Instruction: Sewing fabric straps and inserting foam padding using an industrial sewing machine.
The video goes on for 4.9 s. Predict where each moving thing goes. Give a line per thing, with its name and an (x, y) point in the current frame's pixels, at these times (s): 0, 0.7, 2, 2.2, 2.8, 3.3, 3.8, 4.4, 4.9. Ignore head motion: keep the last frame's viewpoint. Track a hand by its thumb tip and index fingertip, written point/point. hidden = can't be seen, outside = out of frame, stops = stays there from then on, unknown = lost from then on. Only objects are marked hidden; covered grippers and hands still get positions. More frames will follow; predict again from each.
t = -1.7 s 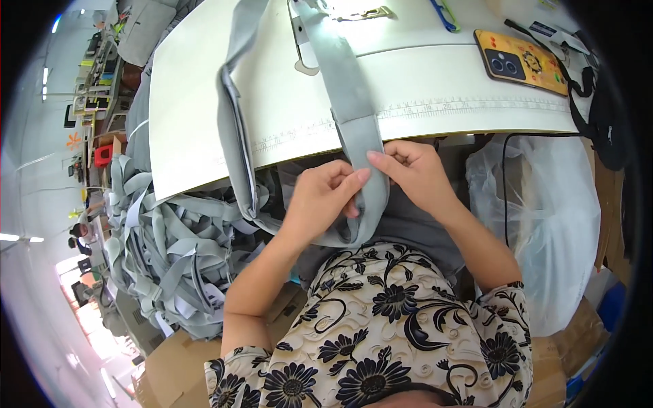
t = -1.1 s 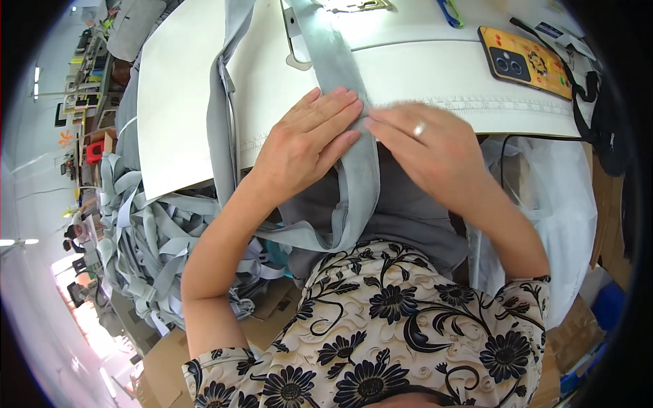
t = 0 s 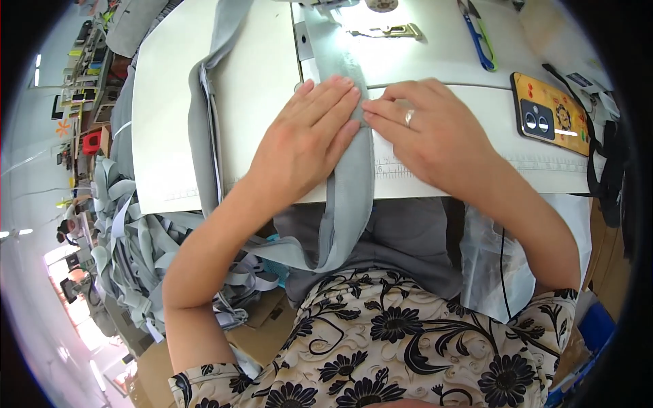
grey fabric strap loop: (353, 163) (347, 130) (346, 140) (391, 203) (246, 188) (287, 166) (336, 157) (354, 159) (362, 167)
left hand: (350, 126)/(358, 93) (343, 71)/(350, 52) (364, 221)/(350, 189) (377, 276)/(398, 237) (235, 286)/(236, 276) (307, 220)/(300, 200) (127, 29)/(141, 19) (338, 88)/(344, 72) (348, 92)/(352, 77)
right hand: (396, 138)/(377, 113) (385, 74)/(371, 60) (377, 238)/(373, 199) (393, 197)/(417, 126) unknown

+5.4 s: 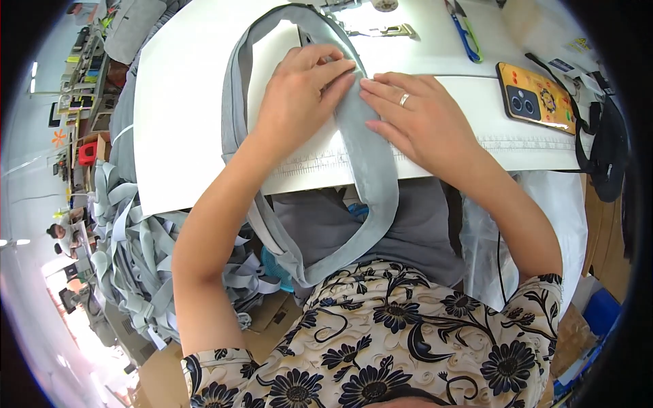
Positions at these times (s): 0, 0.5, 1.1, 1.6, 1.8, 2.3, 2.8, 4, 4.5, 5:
grey fabric strap loop: (369, 158) (356, 143) (353, 143) (352, 149) (350, 149) (317, 124) (326, 125) (326, 125) (340, 176) (337, 154)
white foam strip: hidden hidden hidden hidden hidden hidden hidden (385, 220) (462, 194) (425, 198)
left hand: (345, 81)/(351, 65) (336, 49)/(334, 36) (337, 44)/(332, 34) (344, 56)/(337, 42) (347, 57)/(345, 42) (307, 40)/(312, 25) (306, 110)/(303, 80) (213, 38)/(240, 36) (362, 84)/(337, 83) (322, 70)/(323, 76)
right hand: (375, 122)/(372, 98) (361, 96)/(362, 75) (365, 86)/(370, 64) (365, 79)/(370, 65) (365, 75)/(370, 65) (389, 53)/(391, 45) (501, 199)/(502, 195) (456, 283)/(424, 240) (433, 91)/(428, 81) (377, 92)/(365, 69)

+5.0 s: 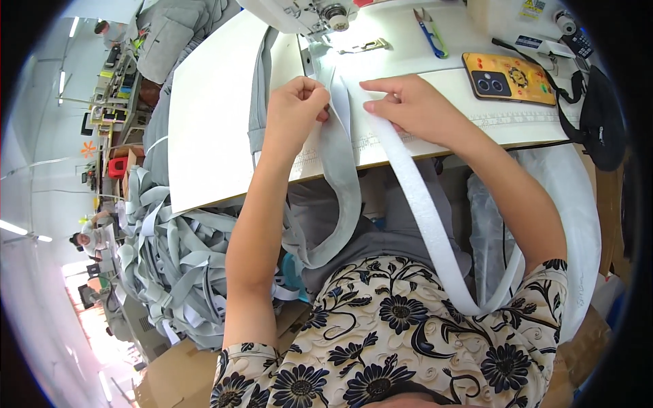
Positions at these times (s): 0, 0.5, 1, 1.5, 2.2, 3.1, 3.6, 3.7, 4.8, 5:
grey fabric strap loop: (340, 163) (343, 163) (362, 181) (361, 187) (351, 170) (347, 162) (353, 155) (353, 149) (356, 148) (347, 145)
white foam strip: (420, 199) (407, 199) (400, 200) (395, 212) (384, 226) (376, 232) (379, 241) (380, 241) (387, 253) (380, 239)
left hand: (323, 92)/(325, 96) (332, 98)/(332, 100) (360, 146)/(337, 134) (348, 140)/(335, 140) (359, 193)/(354, 185) (356, 214)/(353, 204) (349, 192)/(341, 189) (354, 177)/(351, 180) (352, 91)/(324, 78) (346, 89)/(315, 68)
right hand: (367, 106)/(359, 88) (350, 97)/(344, 84) (337, 80)/(342, 76) (352, 114)/(353, 97) (372, 180)/(384, 176) (358, 186)/(361, 187) (365, 181)/(366, 199) (364, 184)/(365, 202) (397, 205)/(384, 184) (392, 194)/(375, 169)

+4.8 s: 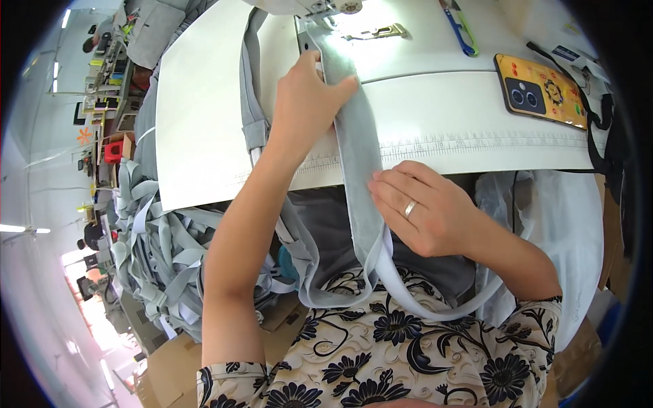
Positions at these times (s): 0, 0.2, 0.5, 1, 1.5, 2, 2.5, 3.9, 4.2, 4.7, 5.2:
grey fabric strap loop: (358, 148) (347, 144) (349, 146) (351, 132) (367, 168) (354, 171) (348, 185) (359, 162) (353, 148) (340, 148) (356, 160)
white foam strip: (388, 273) (380, 259) (384, 236) (417, 179) (424, 202) (424, 202) (387, 228) (388, 255) (383, 256) (364, 262) (380, 271)
left hand: (355, 80)/(322, 64) (347, 77)/(312, 52) (352, 93)/(317, 62) (329, 139)/(314, 122) (379, 273)/(367, 255) (350, 187)/(332, 182) (359, 218)/(344, 198) (366, 220)/(359, 197) (358, 175)/(347, 182) (337, 65)/(321, 77) (356, 96)/(323, 78)
right hand: (401, 216)/(389, 193) (397, 204)/(379, 175) (389, 178)/(376, 149) (371, 79)/(359, 69) (376, 212)/(363, 210) (357, 225)/(351, 222) (390, 226)/(393, 225) (372, 189)/(369, 204) (386, 194)/(381, 179) (377, 213)/(368, 197) (408, 232)/(390, 210)

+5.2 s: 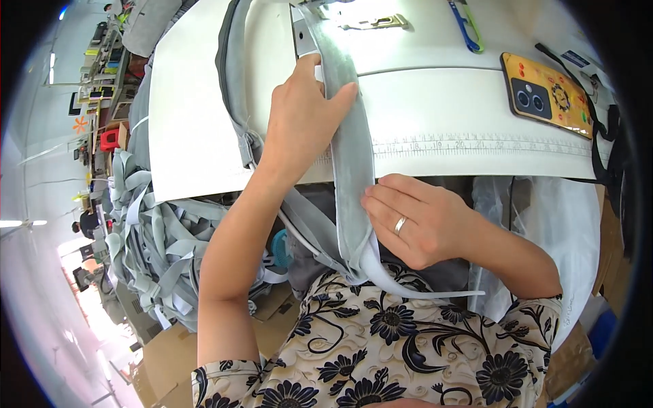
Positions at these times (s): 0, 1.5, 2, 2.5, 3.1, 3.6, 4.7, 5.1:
grey fabric strap loop: (352, 153) (326, 93) (334, 143) (348, 149) (331, 174) (343, 182) (337, 175) (352, 114)
white foam strip: (373, 267) (395, 170) (387, 127) (387, 127) (387, 127) (388, 176) (362, 207) (360, 236)
left hand: (354, 87)/(320, 67) (311, 45)/(288, 35) (326, 231)/(319, 195) (354, 172)/(339, 158) (319, 136)/(312, 140) (340, 166)/(330, 164) (328, 146)/(319, 137) (357, 159)/(355, 151)
right hand: (403, 229)/(386, 206) (367, 55)/(366, 57) (353, 183)/(365, 175) (356, 186)/(349, 162) (357, 190)/(340, 178) (389, 183)/(392, 185) (361, 146)/(365, 113) (389, 168)/(377, 149)

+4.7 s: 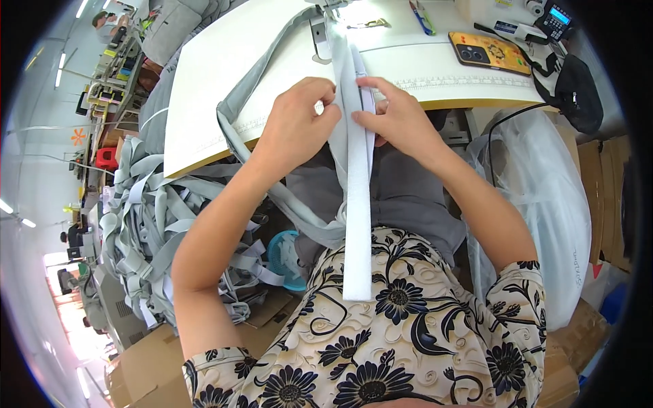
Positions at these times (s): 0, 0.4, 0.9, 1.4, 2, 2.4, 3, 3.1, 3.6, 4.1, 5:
grey fabric strap loop: (339, 138) (350, 93) (351, 131) (348, 130) (346, 134) (344, 136) (338, 136) (342, 135) (337, 130) (336, 125) (334, 113)
white foam strip: (358, 178) (358, 201) (361, 219) (365, 248) (364, 239) (364, 239) (360, 244) (363, 242) (355, 225) (365, 190) (362, 167)
left hand: (334, 107)/(327, 104) (355, 125)/(352, 120) (342, 126)/(341, 131) (362, 146)/(343, 155) (346, 64)/(329, 59) (348, 66)/(330, 61) (339, 58)/(318, 53) (347, 68)/(323, 54) (342, 66)/(322, 56) (342, 62)/(320, 61) (342, 60)/(325, 46)
right hand: (357, 115)/(359, 96) (380, 134)/(369, 121) (370, 109)/(358, 94) (371, 112)/(364, 100) (373, 112)/(365, 99) (368, 106)/(360, 92) (366, 114)/(358, 100) (371, 118)/(363, 103) (369, 105)/(364, 93) (362, 73)/(358, 68) (358, 61)/(354, 58)

